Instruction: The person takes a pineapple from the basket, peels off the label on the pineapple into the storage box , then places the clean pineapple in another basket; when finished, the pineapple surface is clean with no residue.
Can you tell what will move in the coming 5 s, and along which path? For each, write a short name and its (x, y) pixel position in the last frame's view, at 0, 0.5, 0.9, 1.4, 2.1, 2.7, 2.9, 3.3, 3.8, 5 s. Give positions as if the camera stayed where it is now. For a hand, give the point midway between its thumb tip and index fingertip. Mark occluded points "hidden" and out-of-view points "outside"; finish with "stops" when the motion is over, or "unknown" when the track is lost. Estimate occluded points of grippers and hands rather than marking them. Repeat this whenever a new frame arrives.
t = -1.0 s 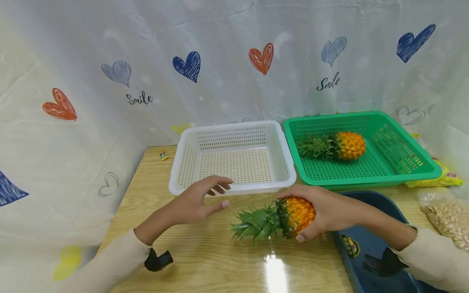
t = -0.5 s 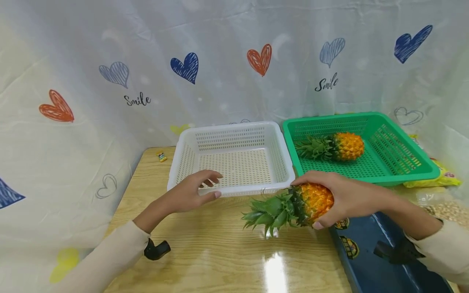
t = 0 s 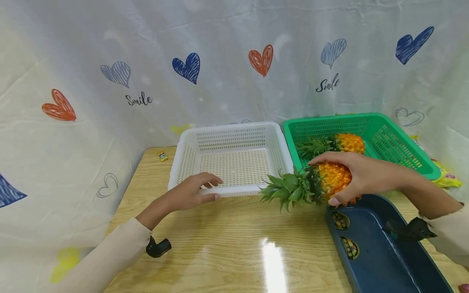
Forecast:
pineapple: (318, 184) (330, 170) (336, 163) (348, 154) (357, 150) (352, 153) (351, 155) (352, 158) (351, 163) (349, 166)
right hand: (318, 181) (329, 168) (334, 161) (345, 150) (356, 142) (351, 145) (350, 147) (350, 151) (347, 154) (347, 155)

